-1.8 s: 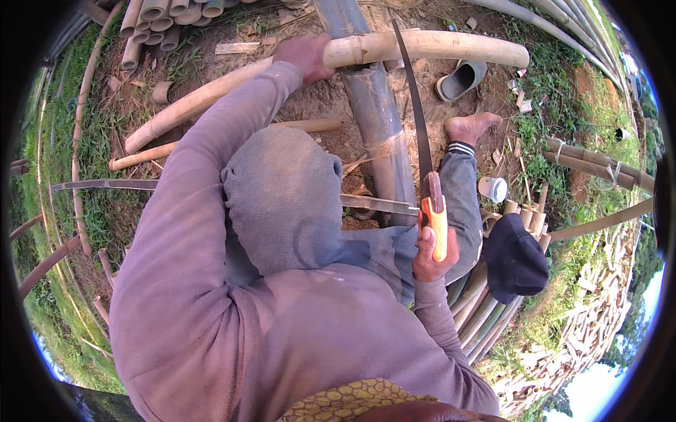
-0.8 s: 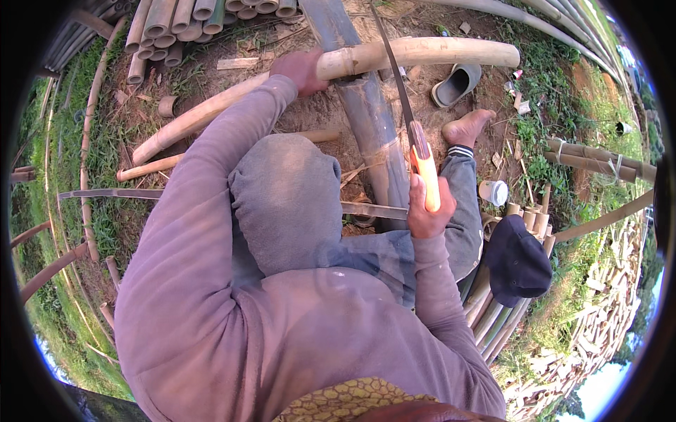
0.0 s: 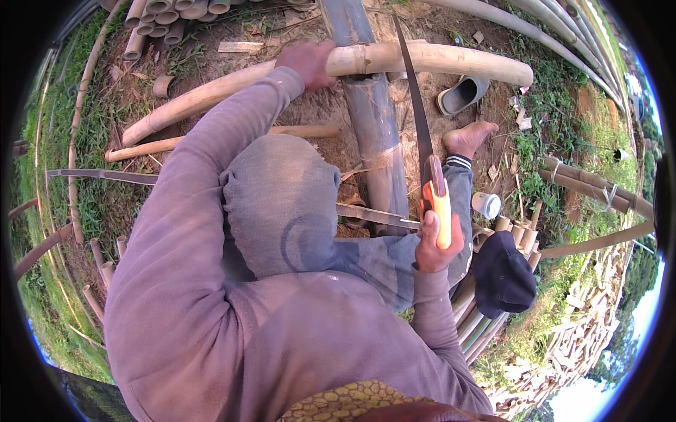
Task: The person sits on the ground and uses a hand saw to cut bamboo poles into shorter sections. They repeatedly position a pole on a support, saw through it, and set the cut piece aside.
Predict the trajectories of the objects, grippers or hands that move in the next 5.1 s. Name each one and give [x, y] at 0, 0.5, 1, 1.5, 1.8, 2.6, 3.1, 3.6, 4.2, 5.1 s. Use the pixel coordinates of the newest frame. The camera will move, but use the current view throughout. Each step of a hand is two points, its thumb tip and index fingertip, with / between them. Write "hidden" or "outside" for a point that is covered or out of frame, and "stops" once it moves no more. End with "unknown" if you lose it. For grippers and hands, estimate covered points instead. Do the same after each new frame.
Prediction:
hand saw with orange handle: [425, 148] [419, 66] [422, 83] [428, 136] [423, 109] [428, 156] [429, 163] [425, 140] [428, 157] [414, 63]
right hand: [428, 207]/[428, 209] [425, 108]/[447, 90] [435, 142]/[452, 122] [438, 192]/[458, 172] [430, 161]/[451, 141] [436, 217]/[454, 195] [433, 223]/[454, 201] [432, 192]/[452, 170] [434, 215]/[454, 193] [419, 103]/[439, 85]

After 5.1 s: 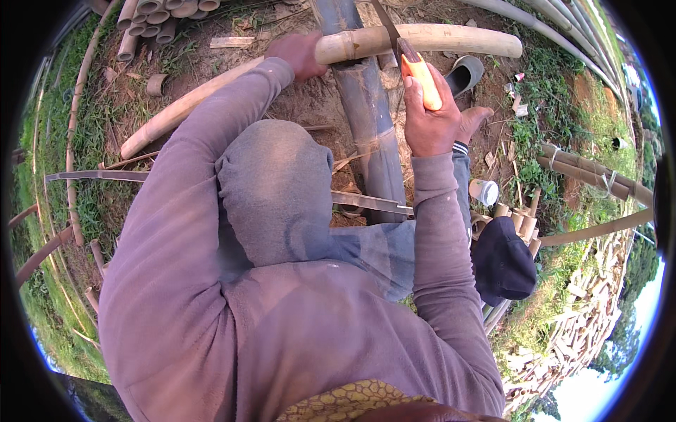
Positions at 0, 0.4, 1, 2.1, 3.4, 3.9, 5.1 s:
hand saw with orange handle: [401, 50] [418, 106] [407, 66] [417, 115] [398, 38] stops
right hand: [408, 89]/[428, 71] [425, 151]/[445, 130] [418, 116]/[433, 98] [426, 162]/[442, 141] [406, 71]/[420, 56] [404, 58]/[416, 44] [402, 64]/[416, 50]

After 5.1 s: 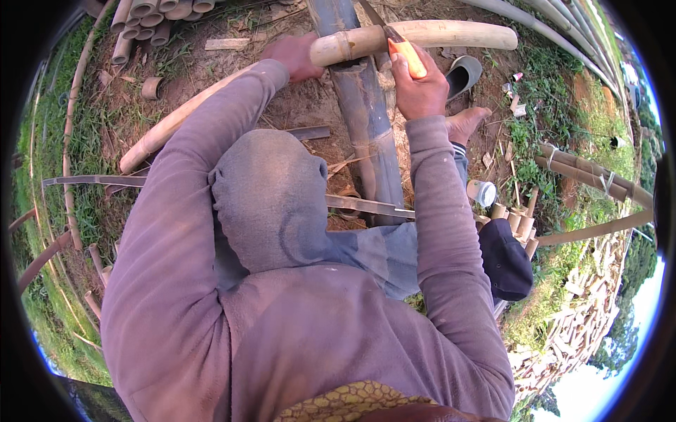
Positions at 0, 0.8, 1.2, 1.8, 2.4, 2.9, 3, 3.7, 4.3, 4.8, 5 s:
hand saw with orange handle: [392, 37] [417, 138] [400, 66] [409, 100] [400, 93] [390, 102] stops
pale bamboo pole: [251, 70] [277, 80] [281, 76] [272, 82] [287, 67] [283, 69] [287, 67] [299, 41] [280, 53] [532, 279] [526, 313]
short bamboo offcut: hidden hidden hidden hidden [430, 26] [432, 38] [438, 44] [567, 418] hidden hidden hidden
left hand: [319, 72]/[314, 44] [313, 76]/[311, 55] [316, 72]/[313, 44] [307, 76]/[308, 46] [306, 74]/[303, 48] [302, 78]/[302, 51] [303, 78]/[303, 51] [299, 65]/[304, 37] [246, 75]/[248, 47] [502, 218]/[579, 266] [407, 91]/[484, 83]
right hand: [400, 67]/[413, 53] [427, 184]/[444, 162] [405, 97]/[423, 82] [421, 142]/[438, 123] [399, 170]/[411, 151] [419, 24]/[411, 38] [420, 33]/[413, 40] [567, 394]/[574, 375] [454, 252]/[478, 244] [503, 266]/[556, 255] [496, 333]/[515, 340]

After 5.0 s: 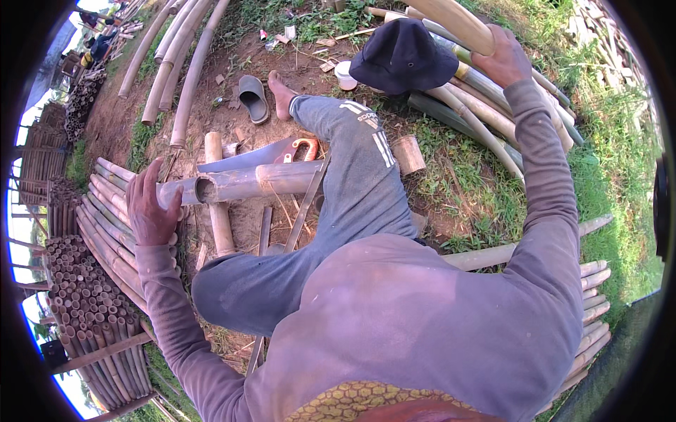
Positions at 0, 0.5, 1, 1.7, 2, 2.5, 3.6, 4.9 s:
pale bamboo pole: [449, 16] [493, 95] [453, 85] [461, 104] stops
long thin measuring strip: [294, 237] [294, 237] [294, 237] [246, 338] [246, 337] outside [243, 334] [285, 253]
left hand: [177, 190]/[159, 161] [192, 268]/[182, 265] [257, 294]/[253, 295] [262, 312]/[260, 312] [253, 308]/[252, 309] [241, 296]/[239, 295] [257, 298]/[247, 300] [219, 271]/[212, 266]
right hand: [475, 55]/[488, 27] [528, 156]/[540, 140] [474, 112]/[484, 102] [220, 15]/outside [214, 32]/outside [193, 108]/[202, 108] [275, 206]/[268, 201] [262, 203]/[251, 186]

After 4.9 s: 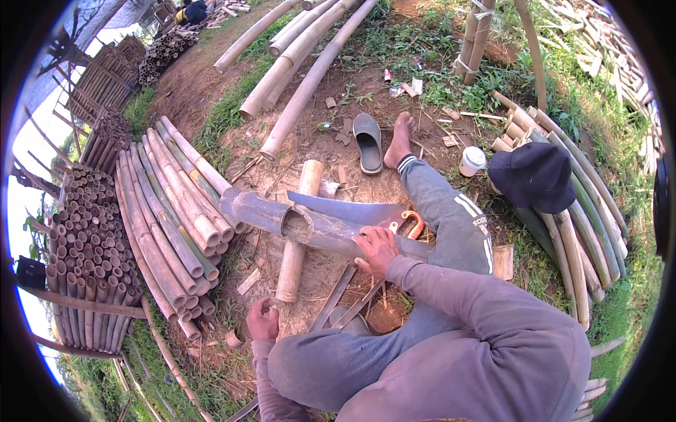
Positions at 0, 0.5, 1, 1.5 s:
long pale bamboo pole: [317, 74] [317, 74] [329, 53] [364, 68]
left hand: [274, 308]/[268, 299] [267, 175]/[245, 164] [275, 161]/[264, 158] [301, 210]/[297, 207]
right hand: [357, 262]/[354, 242] [358, 256]/[357, 236] [367, 259]/[365, 240] [377, 228]/[381, 219]

